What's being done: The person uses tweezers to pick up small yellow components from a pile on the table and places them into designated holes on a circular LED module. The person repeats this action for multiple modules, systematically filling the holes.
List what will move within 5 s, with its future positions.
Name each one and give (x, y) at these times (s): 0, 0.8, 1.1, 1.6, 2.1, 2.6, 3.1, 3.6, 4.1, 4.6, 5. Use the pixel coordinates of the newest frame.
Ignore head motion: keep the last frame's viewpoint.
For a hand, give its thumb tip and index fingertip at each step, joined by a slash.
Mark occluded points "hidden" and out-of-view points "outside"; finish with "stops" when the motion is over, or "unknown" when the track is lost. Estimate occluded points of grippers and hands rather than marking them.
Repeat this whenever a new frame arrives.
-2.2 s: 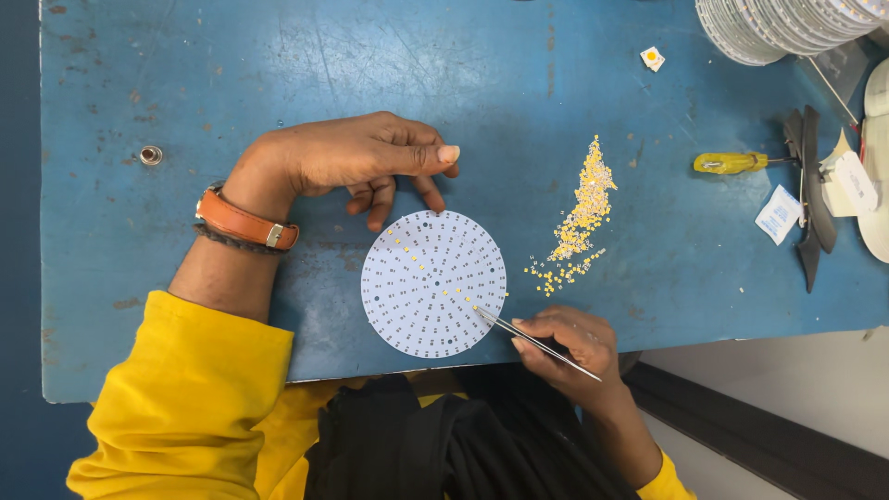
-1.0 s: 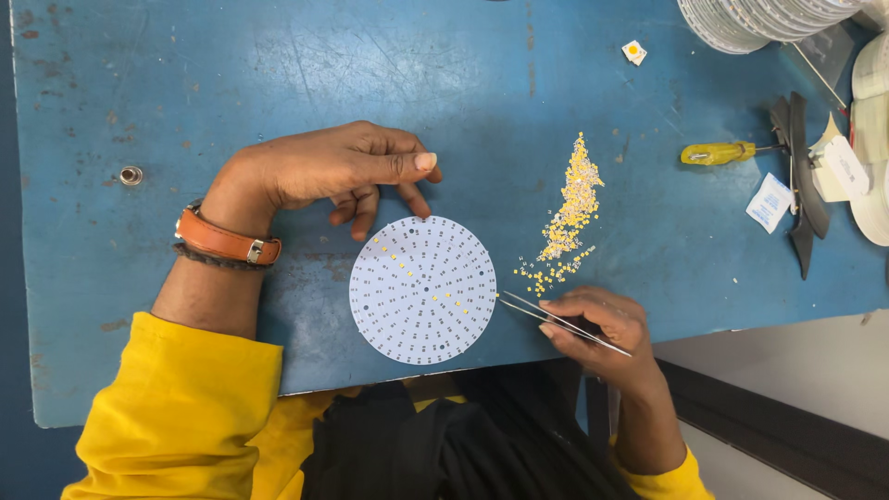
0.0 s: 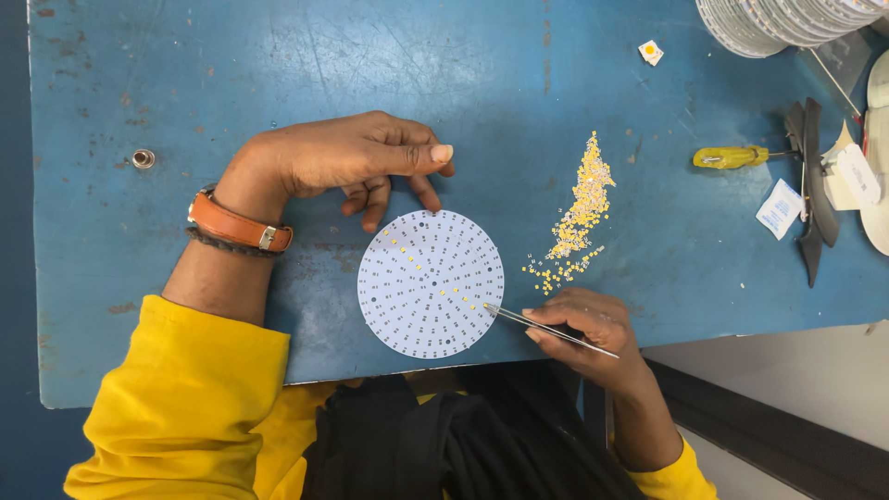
metal tweezers: (554, 332) (576, 310) (570, 327) (562, 328) (600, 310) (598, 318) (596, 312) (556, 349) (601, 330) (592, 330) (590, 327)
right hand: (529, 334)/(531, 314) (552, 309)/(562, 290) (547, 326)/(551, 314) (542, 332)/(541, 310) (577, 301)/(585, 290) (572, 311)/(577, 297) (571, 308)/(576, 293) (532, 346)/(539, 330) (577, 318)/(586, 306) (569, 323)/(578, 309) (570, 322)/(576, 307)

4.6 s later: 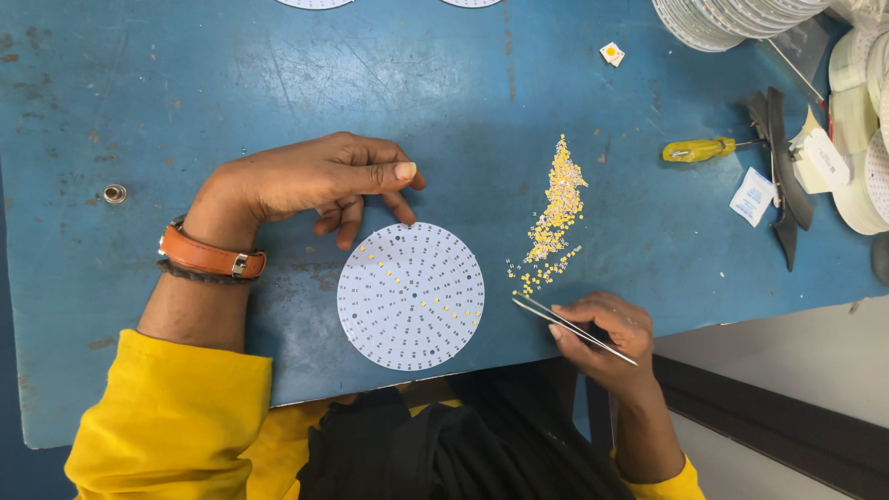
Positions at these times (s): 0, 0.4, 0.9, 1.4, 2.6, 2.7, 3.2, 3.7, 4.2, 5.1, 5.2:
metal tweezers: (575, 329) (573, 327) (522, 356) (584, 317) (573, 326) (568, 331) (626, 312) (574, 341) (485, 357) (559, 326) (563, 329)
right hand: (553, 324)/(561, 309) (554, 323)/(558, 308) (497, 351)/(505, 340) (558, 306)/(566, 292) (551, 315)/(559, 305) (546, 321)/(554, 314) (644, 307)/(626, 318) (564, 335)/(562, 333) (464, 349)/(474, 337) (543, 313)/(555, 305) (542, 313)/(553, 308)

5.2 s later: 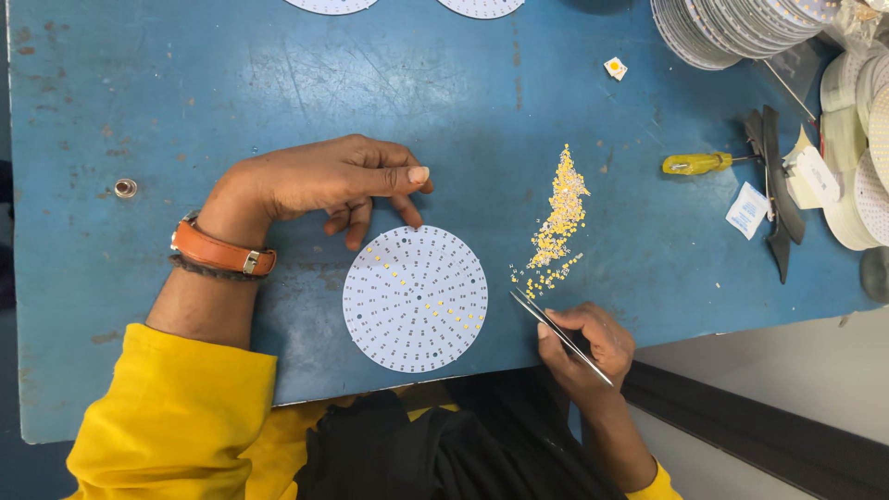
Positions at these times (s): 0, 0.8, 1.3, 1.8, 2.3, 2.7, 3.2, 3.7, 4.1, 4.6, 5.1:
metal tweezers: (561, 336) (556, 333) (492, 376) (499, 364) (580, 332) (570, 337) (546, 357) (505, 371) (588, 333) (585, 334) (579, 343)
right hand: (540, 320)/(552, 315) (537, 322)/(550, 317) (472, 361)/(484, 356) (477, 358)/(487, 346) (560, 320)/(571, 311) (548, 323)/(561, 315) (523, 353)/(531, 341) (482, 362)/(493, 351) (569, 320)/(580, 312) (563, 322)/(578, 316) (556, 330)/(567, 325)

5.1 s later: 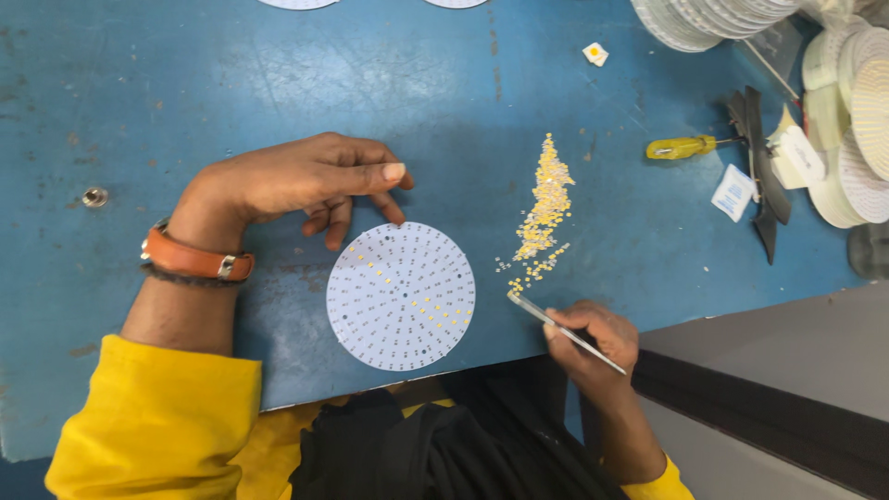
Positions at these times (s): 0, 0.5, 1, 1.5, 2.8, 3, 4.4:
metal tweezers: (567, 333) (526, 362) (587, 320) (567, 331) (513, 384) (512, 384) (567, 324)
right hand: (544, 321)/(554, 316) (500, 356)/(509, 344) (568, 307)/(577, 298) (543, 317)/(558, 313) (492, 368)/(508, 370) (489, 368)/(505, 370) (548, 311)/(559, 305)

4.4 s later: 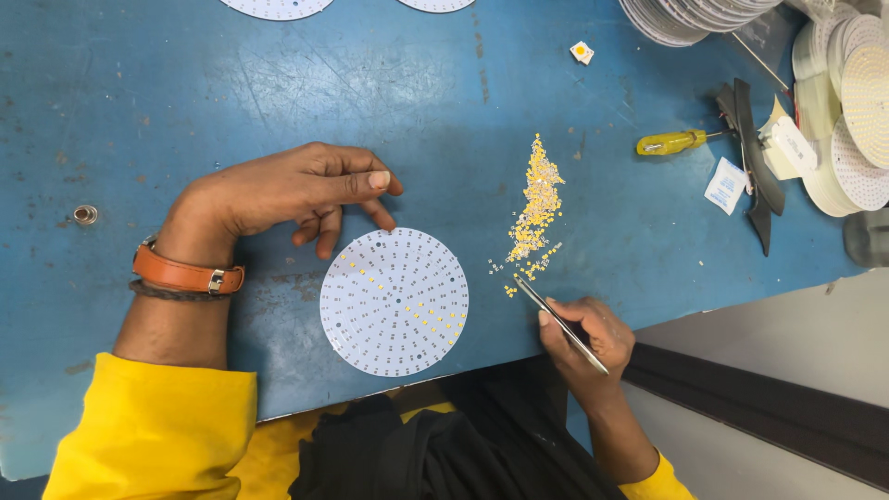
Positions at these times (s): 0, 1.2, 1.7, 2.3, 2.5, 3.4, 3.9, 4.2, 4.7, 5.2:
metal tweezers: (561, 324) (559, 335) (553, 336) (465, 390) (465, 390) (550, 345) (543, 344) (524, 368) (475, 395) (549, 344)
right hand: (542, 311)/(553, 304) (539, 320)/(551, 315) (532, 324)/(543, 317) (451, 370)/(461, 369) (451, 370)/(462, 369) (532, 329)/(544, 327) (525, 330)/(539, 326) (505, 348)/(518, 354) (457, 378)/(469, 377) (535, 327)/(548, 328)

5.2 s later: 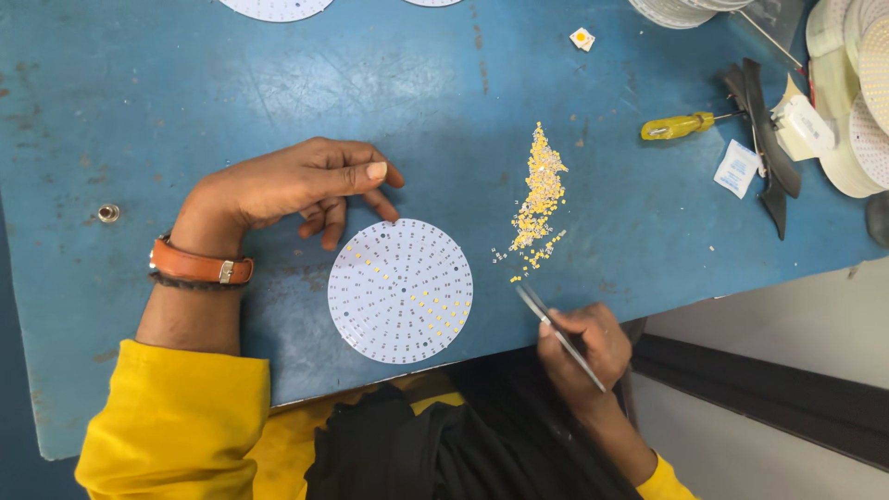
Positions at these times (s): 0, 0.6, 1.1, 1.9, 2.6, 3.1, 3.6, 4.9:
metal tweezers: (560, 336) (549, 336) (553, 331) (553, 330) (498, 392) (500, 389) (558, 335) (559, 331)
right hand: (545, 319)/(558, 320) (530, 323)/(545, 318) (535, 319)/(548, 311) (535, 320)/(545, 310) (478, 373)/(490, 374) (482, 376)/(494, 372) (539, 318)/(553, 317) (540, 323)/(554, 308)

